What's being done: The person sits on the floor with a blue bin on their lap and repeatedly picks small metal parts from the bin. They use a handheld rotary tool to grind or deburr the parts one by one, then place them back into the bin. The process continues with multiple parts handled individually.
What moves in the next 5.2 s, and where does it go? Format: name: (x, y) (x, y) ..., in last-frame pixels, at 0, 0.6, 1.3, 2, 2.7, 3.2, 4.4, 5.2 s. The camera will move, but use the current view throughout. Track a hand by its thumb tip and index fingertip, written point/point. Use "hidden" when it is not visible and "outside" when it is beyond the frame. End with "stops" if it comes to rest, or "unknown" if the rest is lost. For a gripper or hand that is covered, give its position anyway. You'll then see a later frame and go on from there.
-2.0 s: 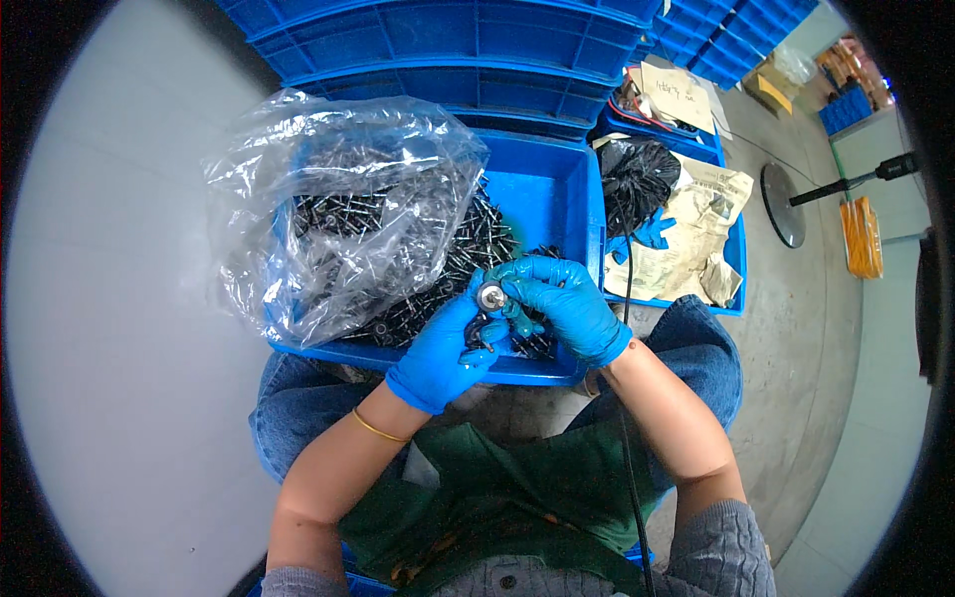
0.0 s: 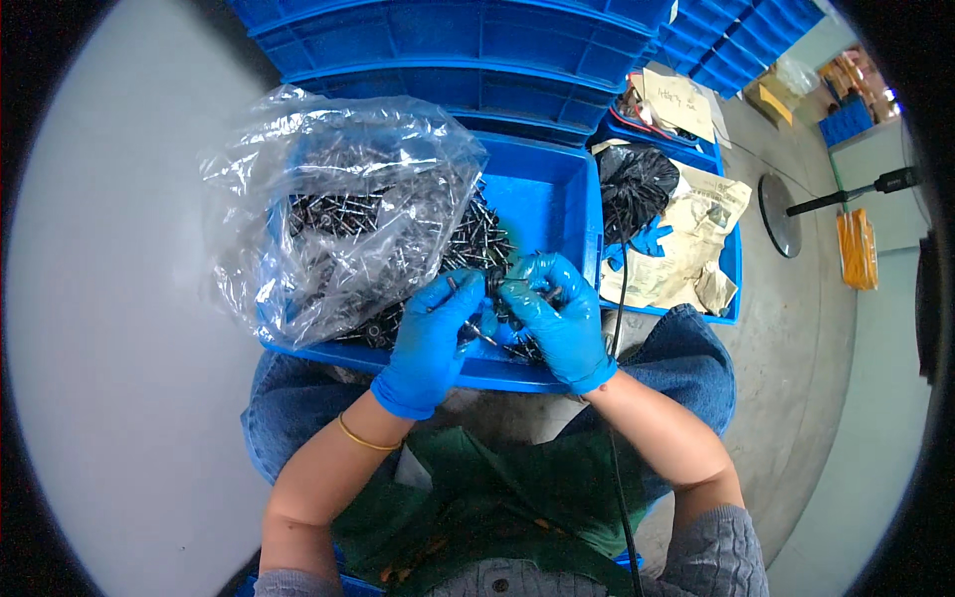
handful of dark metal disc-and-stem parts: (469, 324) (483, 320) (477, 312) (466, 300) (472, 322) (469, 303) (486, 323) (456, 304)
left hand: (486, 301)/(491, 285) (494, 350)/(510, 300) (479, 294)/(495, 297) (482, 322)/(476, 270) (492, 323)/(494, 282) (509, 307)/(513, 279) (499, 299)/(512, 285) (462, 320)/(482, 262)
right hand: (510, 286)/(511, 284) (507, 293)/(495, 286) (509, 332)/(516, 326) (525, 270)/(520, 275) (536, 266)/(523, 280) (521, 279)/(508, 289) (522, 276)/(512, 291) (519, 326)/(522, 323)

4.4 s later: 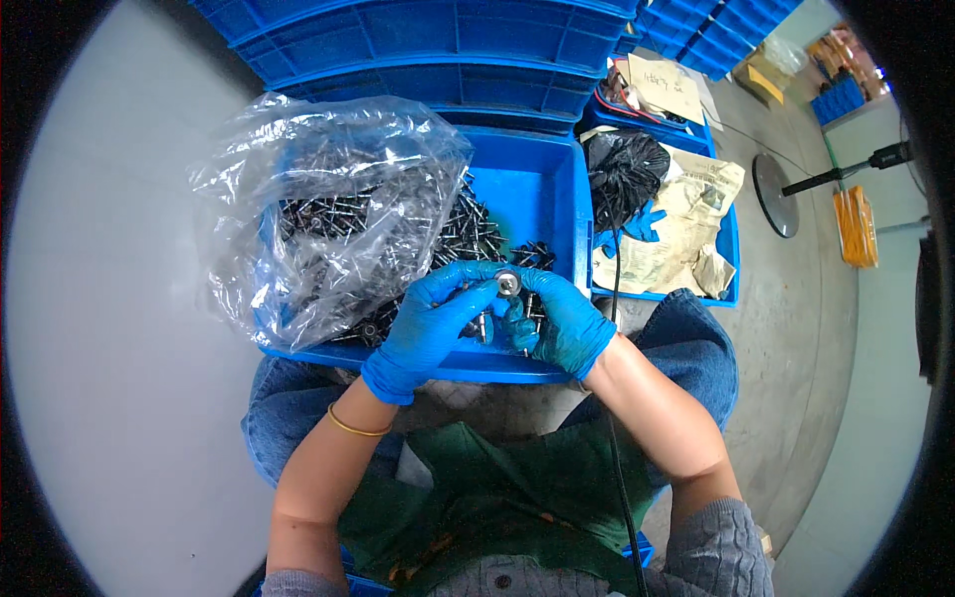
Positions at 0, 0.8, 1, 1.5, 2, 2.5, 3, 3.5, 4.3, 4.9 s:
handful of dark metal disc-and-stem parts: (476, 316) (445, 299) (439, 289) (454, 296) (451, 298) (458, 289) (465, 302) (468, 300) hidden hidden
handful of dark metal disc-and-stem parts: hidden hidden hidden (529, 293) (522, 298) (534, 278) (540, 279) (531, 296) (556, 262) (557, 241)
left hand: (487, 291)/(500, 277) (452, 314)/(467, 255) (446, 313)/(457, 248) (480, 283)/(490, 262) (498, 301)/(492, 259) (474, 316)/(473, 266) (474, 333)/(479, 279) (487, 337)/(493, 282) (306, 150)/(305, 154) (309, 161)/(300, 148)
right hand: (510, 268)/(500, 283) (514, 318)/(517, 315) (489, 307)/(488, 300) (517, 260)/(503, 274) (510, 267)/(498, 283) (499, 271)/(501, 260) (497, 284)/(485, 276) (505, 261)/(490, 270) (545, 228)/(527, 238) (541, 207)/(526, 210)

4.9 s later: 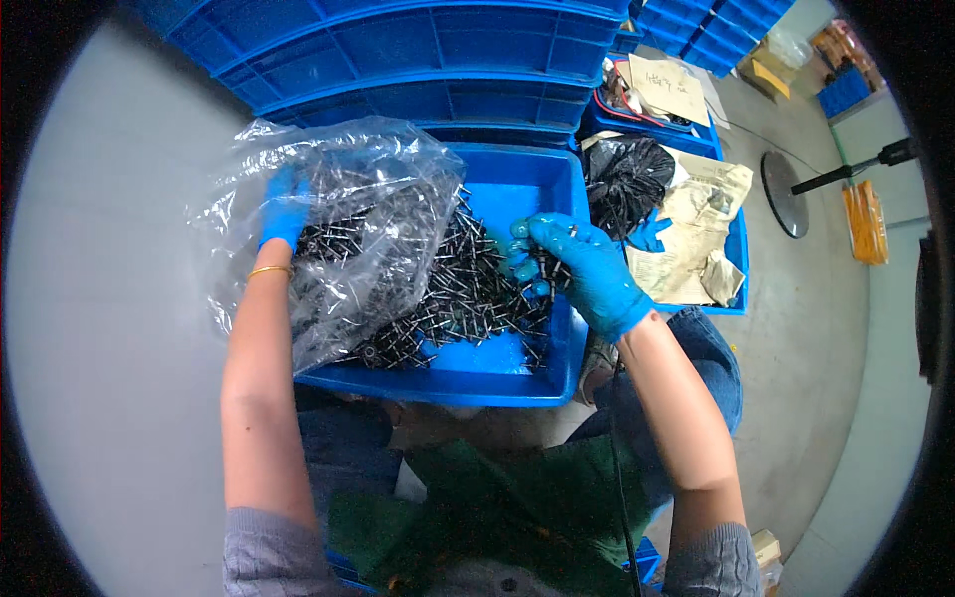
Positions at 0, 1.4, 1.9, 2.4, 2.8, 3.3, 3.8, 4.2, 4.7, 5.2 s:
handful of dark metal disc-and-stem parts: (549, 267) (503, 336) (500, 332) (514, 324) (518, 315) (537, 278) hidden hidden hidden hidden
handful of dark metal disc-and-stem parts: hidden hidden hidden hidden (451, 319) (463, 317) (436, 294) (434, 293) (446, 330) (439, 331)
left hand: (305, 180)/(296, 167) (463, 323)/(471, 307) (471, 330)/(470, 303) (453, 312)/(469, 300) (459, 318)/(485, 300) (451, 310)/(470, 315) (422, 280)/(441, 291) (420, 279)/(441, 293) (446, 305)/(460, 296) (484, 337)/(471, 290)
right hand: (531, 232)/(516, 235) (492, 300)/(479, 316) (493, 294)/(477, 305) (465, 327)/(471, 299) (469, 326)/(462, 305) (518, 249)/(507, 236) (529, 287)/(530, 290) (511, 279)/(514, 273) (500, 268)/(482, 281) (494, 288)/(473, 303)

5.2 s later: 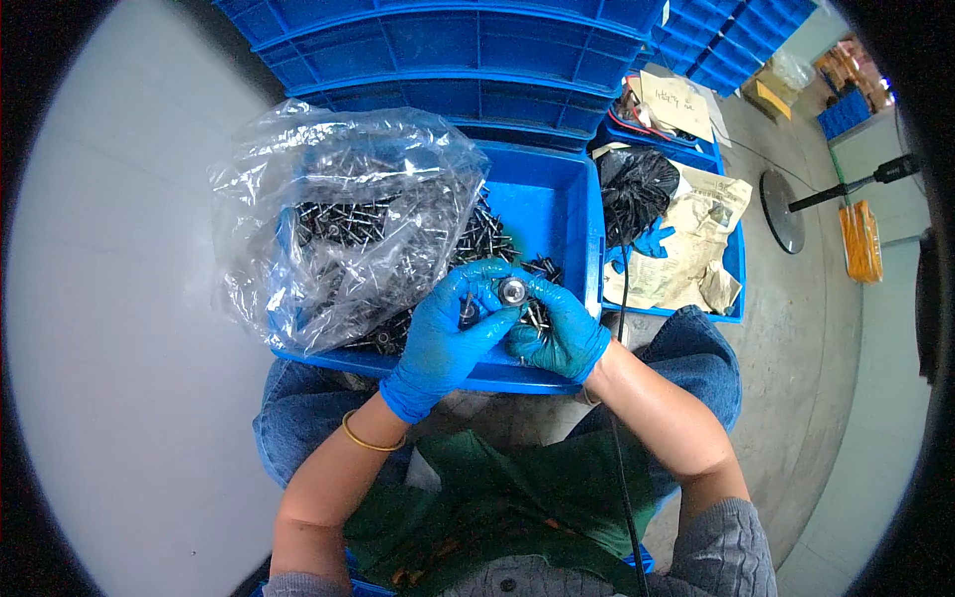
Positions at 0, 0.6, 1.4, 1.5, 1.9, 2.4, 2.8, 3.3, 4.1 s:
handful of dark metal disc-and-stem parts: (470, 309) (475, 317) (436, 293) (438, 293) (453, 296) (472, 301) (488, 304) stops
left hand: (513, 316)/(504, 271) (514, 320)/(504, 288) (440, 259)/(448, 240) (445, 261)/(454, 241) (470, 279)/(478, 264) (495, 292)/(502, 280) (486, 289)/(489, 275) (484, 296)/(500, 278) (497, 337)/(506, 310)
right hand: (522, 273)/(501, 286) (512, 287)/(485, 294) (528, 253)/(527, 250) (526, 256)/(524, 255) (520, 254)/(517, 262) (524, 281)/(509, 294) (528, 276)/(513, 281) (493, 300)/(489, 278) (519, 276)/(504, 277)

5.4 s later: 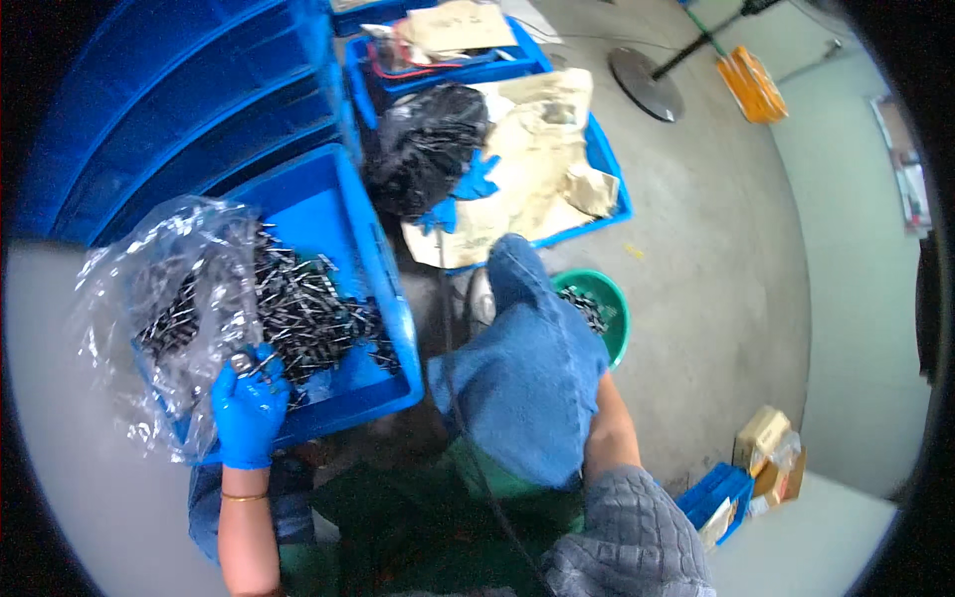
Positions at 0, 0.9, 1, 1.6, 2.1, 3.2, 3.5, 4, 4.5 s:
handful of dark metal disc-and-stem parts: (249, 366) (235, 352) (235, 354) (239, 350) (248, 382) (236, 377) (228, 383) (219, 393) (225, 386)
left hand: (229, 358)/(245, 347) (216, 345)/(225, 339) (216, 346)/(225, 340) (221, 343)/(229, 339) (229, 360)/(240, 353) (256, 362)/(249, 339) (240, 362)/(235, 338) (233, 370)/(214, 336) (243, 368)/(222, 340)
right hand: (585, 330)/(575, 325) (340, 255)/(339, 246) (340, 257)/(339, 248) (330, 264)/(336, 253) (263, 306)/(264, 322) (267, 328)/(262, 348) (252, 351)/(244, 346) (245, 373)/(227, 336) (248, 369)/(231, 331)

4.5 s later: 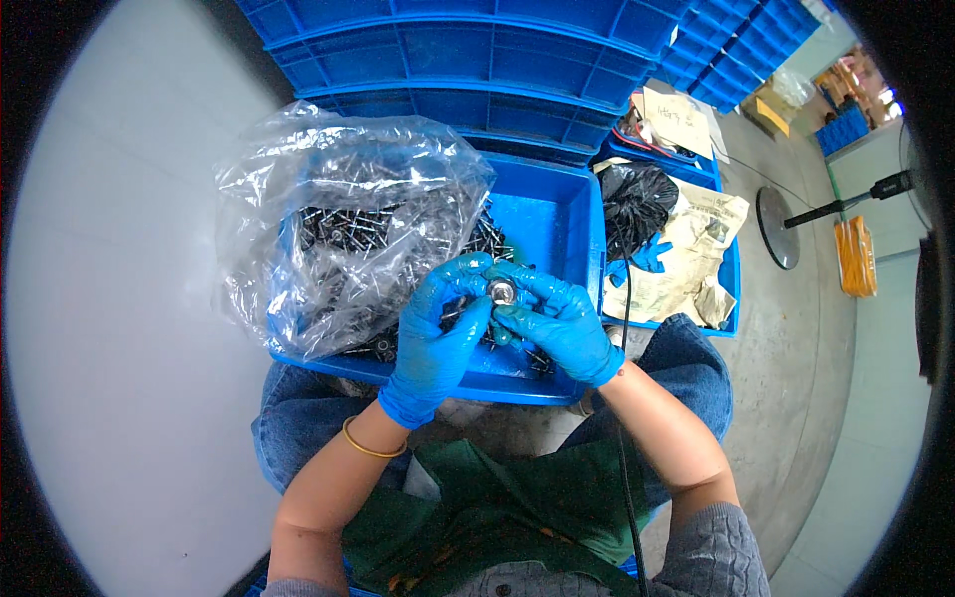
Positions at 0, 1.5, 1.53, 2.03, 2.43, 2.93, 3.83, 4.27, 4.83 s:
handful of dark metal disc-and-stem parts: (454, 312) hidden hidden (472, 316) hidden hidden (472, 300) (454, 281) hidden
left hand: (485, 306)/(484, 272) (496, 293)/(503, 282) (496, 294)/(502, 282) (510, 316)/(508, 279) (488, 300)/(502, 288) (488, 299)/(502, 290) (499, 308)/(508, 280) (475, 294)/(484, 266) (449, 267)/(459, 258)
right hand: (503, 309)/(490, 269) (520, 284)/(524, 313) (520, 285)/(524, 313) (520, 285)/(515, 306) (518, 292)/(514, 316) (517, 289)/(515, 318) (523, 285)/(527, 310) (563, 244)/(544, 236) (533, 291)/(537, 287)

